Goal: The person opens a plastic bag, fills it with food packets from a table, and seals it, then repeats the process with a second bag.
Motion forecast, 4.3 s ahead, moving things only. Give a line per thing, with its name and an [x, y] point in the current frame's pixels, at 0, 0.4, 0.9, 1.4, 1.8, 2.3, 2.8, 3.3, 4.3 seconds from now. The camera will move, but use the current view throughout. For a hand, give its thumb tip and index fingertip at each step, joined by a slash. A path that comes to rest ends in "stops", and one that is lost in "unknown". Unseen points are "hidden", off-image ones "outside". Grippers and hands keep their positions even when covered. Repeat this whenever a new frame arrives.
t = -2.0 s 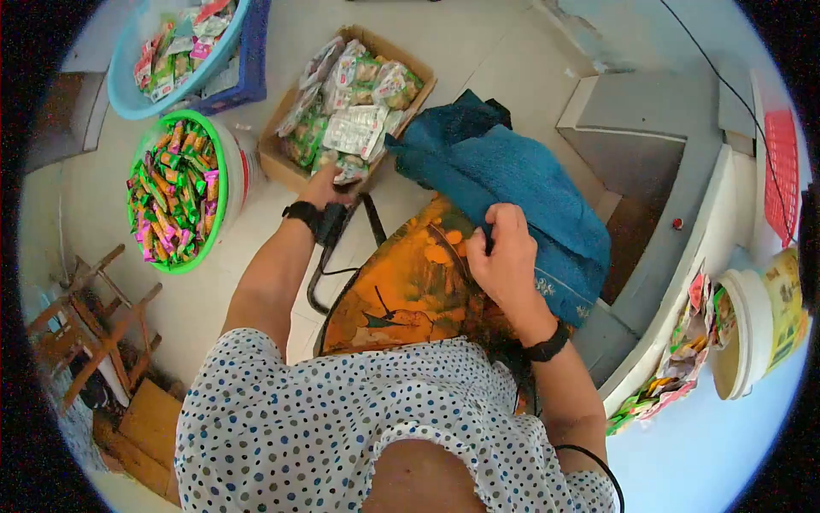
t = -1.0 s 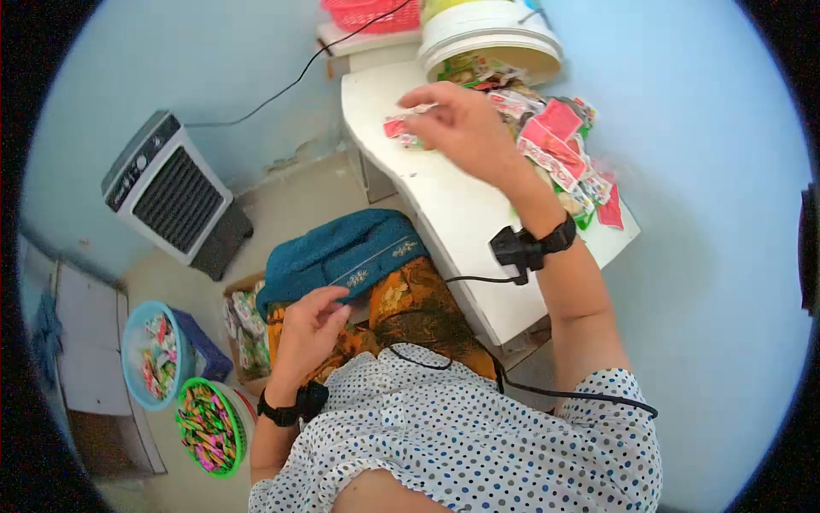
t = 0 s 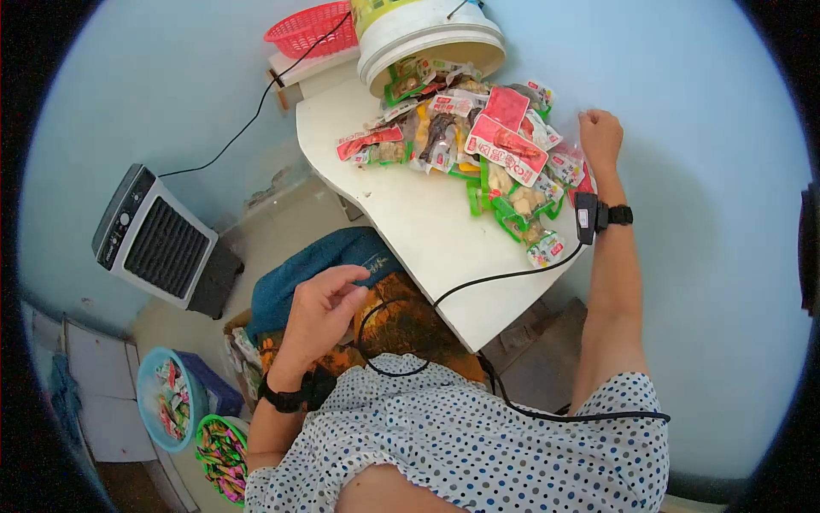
clear plastic zip bag: [573, 151] [573, 132] [581, 94] [378, 167] [252, 250] [240, 277] [266, 304] [346, 286] [413, 175]
left hand: [364, 294]/[367, 276] [360, 294]/[364, 277] [366, 294]/[369, 276] [327, 246]/[332, 224] [233, 275]/[247, 271] [205, 306]/[220, 303] [226, 319]/[237, 317] [275, 302]/[286, 303] [423, 213]/[419, 206]
right hand: [581, 114]/[586, 123] [583, 79]/[587, 87] [609, 18]/[613, 24] [446, 66]/[416, 69] [315, 125]/[309, 131] [268, 215]/[276, 187] [339, 297]/[347, 301] [414, 220]/[413, 235] [454, 199]/[448, 203]

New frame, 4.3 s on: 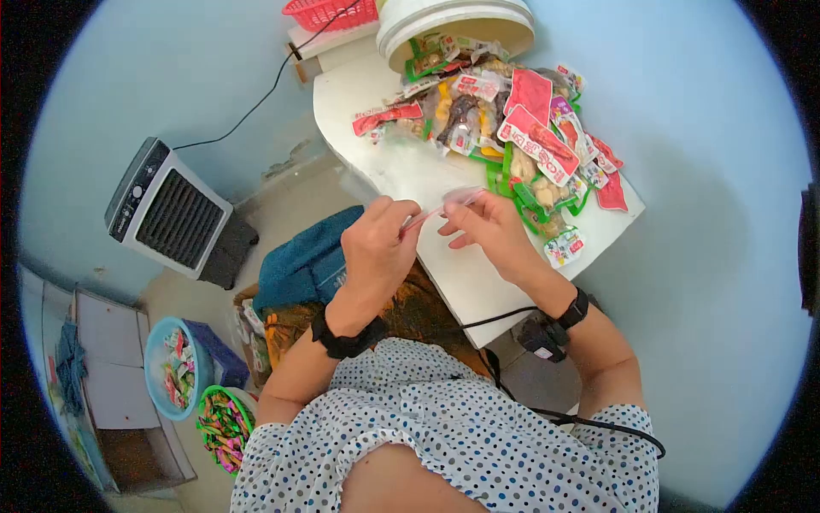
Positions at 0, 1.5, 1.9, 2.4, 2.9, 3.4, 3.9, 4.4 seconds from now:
clear plastic zip bag: [407, 176] [412, 197] [410, 189] [415, 200] [423, 194] [434, 199] stops
red and white snack packet: [538, 144] [549, 132] [562, 171] [511, 229] [469, 201] [455, 190] [443, 187] [439, 189]
left hand: [417, 216]/[412, 210] [436, 246]/[435, 222] [430, 228]/[431, 217] [460, 234]/[462, 215] [474, 251]/[480, 228] [473, 253]/[487, 226] [463, 254]/[465, 225] [461, 268]/[450, 251]
right hand: [449, 205]/[445, 206] [563, 159]/[580, 137] [594, 191]/[586, 176] [539, 252]/[526, 230] [489, 231]/[479, 218] [481, 220]/[473, 211] [486, 232]/[475, 224] [524, 124]/[541, 99]

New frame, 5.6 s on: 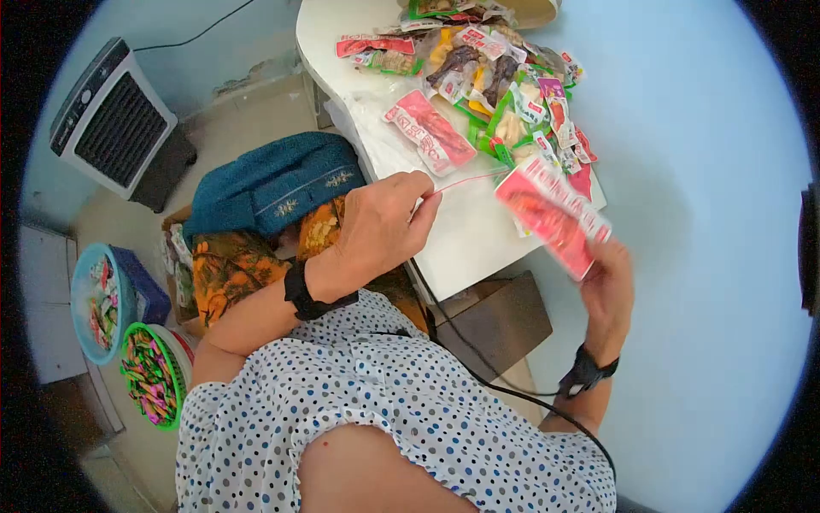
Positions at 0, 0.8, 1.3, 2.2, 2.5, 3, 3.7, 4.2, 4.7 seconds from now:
clear plastic zip bag: [423, 141] [416, 141] [422, 142] [432, 147] [429, 146] [417, 144] [400, 146] [396, 149] [411, 149]
red and white snack packet: [429, 132] [432, 119] [444, 130] [452, 133] [451, 133] [441, 128] [423, 130] [421, 132] [433, 135]
red and white snack packet: [552, 215] [410, 153] [407, 147] [416, 146] [414, 146] [397, 144] [371, 149] [367, 151] [384, 150]
red and white snack packet: [580, 181] [580, 181] [580, 181] [580, 179] [580, 180] [581, 179] [586, 175] [594, 203] [552, 245]
left hand: [434, 197]/[426, 195] [436, 206]/[433, 197] [435, 201]/[431, 197] [435, 206]/[430, 200] [429, 202]/[425, 199] [431, 206]/[428, 201] [428, 210]/[419, 208] [422, 207]/[411, 204] [425, 200]/[420, 196]
right hand: [592, 238]/[579, 228] [444, 199]/[434, 193] [425, 190]/[414, 190] [573, 187]/[592, 198] [576, 193]/[594, 203] [574, 187]/[590, 199] [579, 180]/[601, 193] [595, 220]/[598, 220] [586, 259]/[589, 233]

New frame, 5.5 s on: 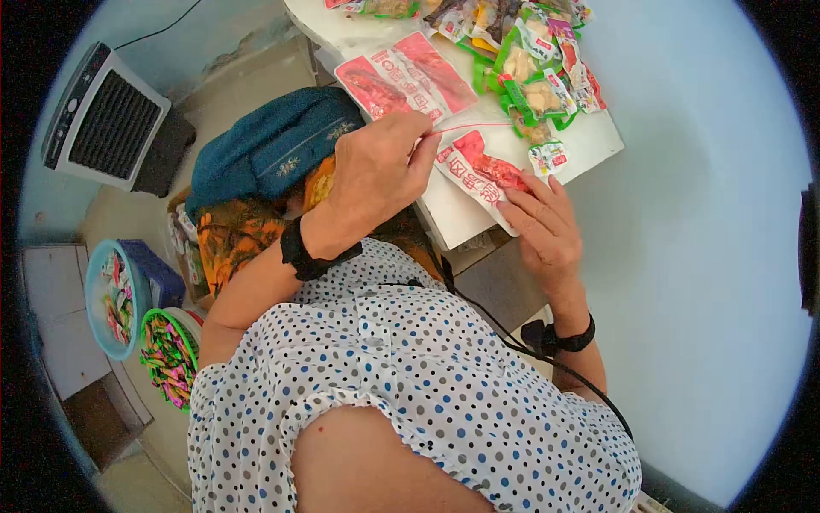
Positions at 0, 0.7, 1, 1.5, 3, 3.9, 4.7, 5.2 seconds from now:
clear plastic zip bag: [410, 87] [405, 85] [400, 86] [402, 83] [431, 78] [429, 81] [434, 83] [417, 82]
red and white snack packet: [436, 72] [432, 68] [426, 68] [406, 45] hidden hidden hidden hidden
red and white snack packet: [382, 87] [380, 89] [374, 89] [369, 92] [394, 89] [393, 89] [399, 89] [382, 91]
red and white snack packet: [484, 177] [489, 184] [497, 176] [447, 96] [451, 67] [451, 67] [457, 69] [438, 69]
red and white snack packet: [588, 90] [588, 90] [588, 90] [588, 90] [586, 89] [600, 108] [629, 137] [619, 166]
left hand: [434, 136]/[428, 130] [435, 147]/[428, 141] stops
right hand: [524, 216]/[507, 204] [505, 211]/[522, 192] [519, 186]/[515, 175] [472, 126]/[465, 96] [585, 95]/[598, 95] [600, 124]/[608, 127] [632, 146]/[642, 151] [638, 165]/[643, 154]

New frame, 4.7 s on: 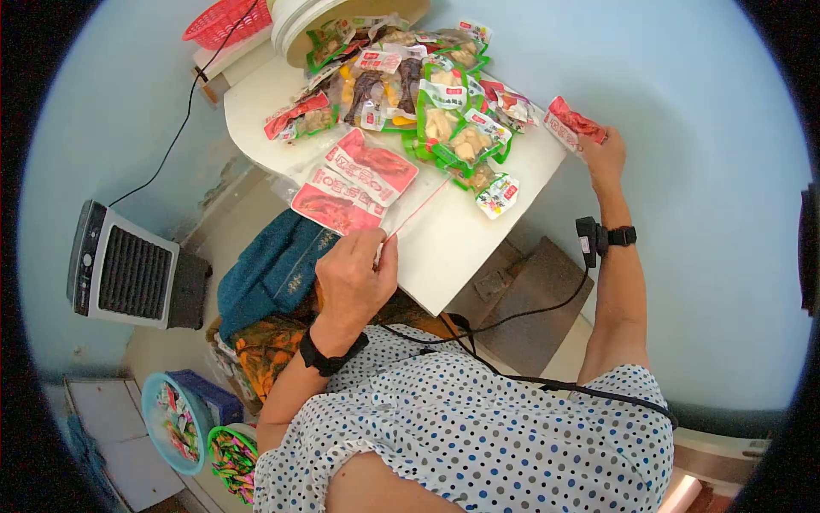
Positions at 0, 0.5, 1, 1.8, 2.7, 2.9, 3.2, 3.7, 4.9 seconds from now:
clear plastic zip bag: [360, 187] [348, 193] [340, 193] [333, 197] [328, 202] [332, 203] [338, 198] [345, 201] [284, 210]
red and white snack packet: [336, 205] [326, 211] [320, 211] [317, 214] [309, 217] [306, 215] [308, 215] [316, 214] hidden
red and white snack packet: [373, 167] [359, 173] [354, 173] [350, 179] [333, 173] [341, 174] [351, 169] hidden hidden
red and white snack packet: [574, 127] [538, 178] [440, 200] [440, 259] [379, 221] [358, 220] [330, 206] [325, 210] hidden
left hand: [389, 239]/[383, 241] [386, 237]/[380, 239] [382, 234]/[375, 234] [379, 237]/[373, 236] [380, 240]/[372, 239] [382, 241]/[373, 240] [387, 243]/[377, 239] [393, 278]/[383, 252] [243, 268]/[237, 255]
right hand: [579, 134]/[592, 133] [566, 163]/[566, 150] [465, 209]/[471, 172] [473, 233]/[463, 231] [443, 232]/[422, 200] [413, 223]/[399, 207] [374, 212]/[369, 201] [450, 195]/[446, 174] [361, 133]/[356, 128]

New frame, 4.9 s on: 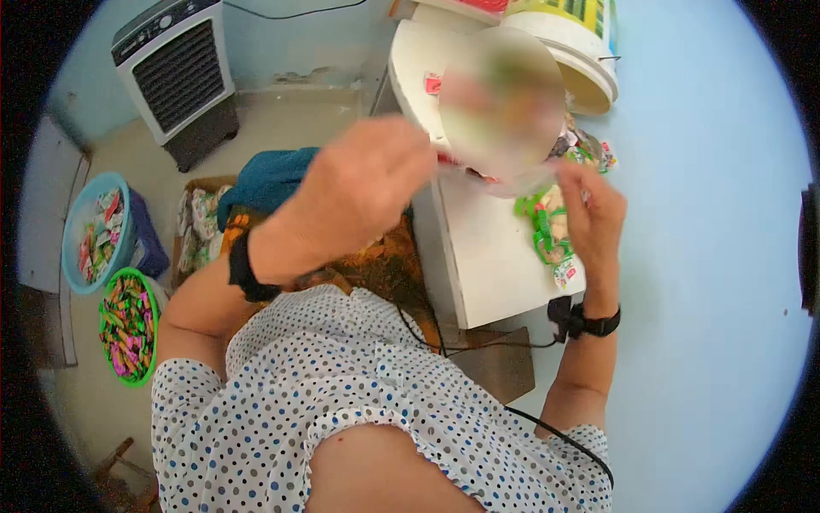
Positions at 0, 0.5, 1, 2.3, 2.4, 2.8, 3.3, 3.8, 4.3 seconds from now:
clear plastic zip bag: [480, 169] [326, 197] [273, 216] [306, 239] [293, 239] [295, 248] [268, 215] [257, 259] [228, 261]
left hand: [412, 175]/[425, 161] [254, 197]/[258, 192] [210, 234]/[210, 205] [278, 230]/[274, 224] [272, 213]/[270, 206] [283, 225]/[279, 223] [210, 190]/[240, 197] [263, 259]/[254, 231] [222, 253]/[218, 252]
right hand: [561, 176]/[559, 169] [399, 133]/[392, 152] [331, 158]/[327, 176] [332, 274]/[309, 262] [330, 268]/[309, 260] [325, 252]/[302, 214] [303, 204]/[302, 203] [264, 223]/[264, 219] [260, 194]/[243, 164]

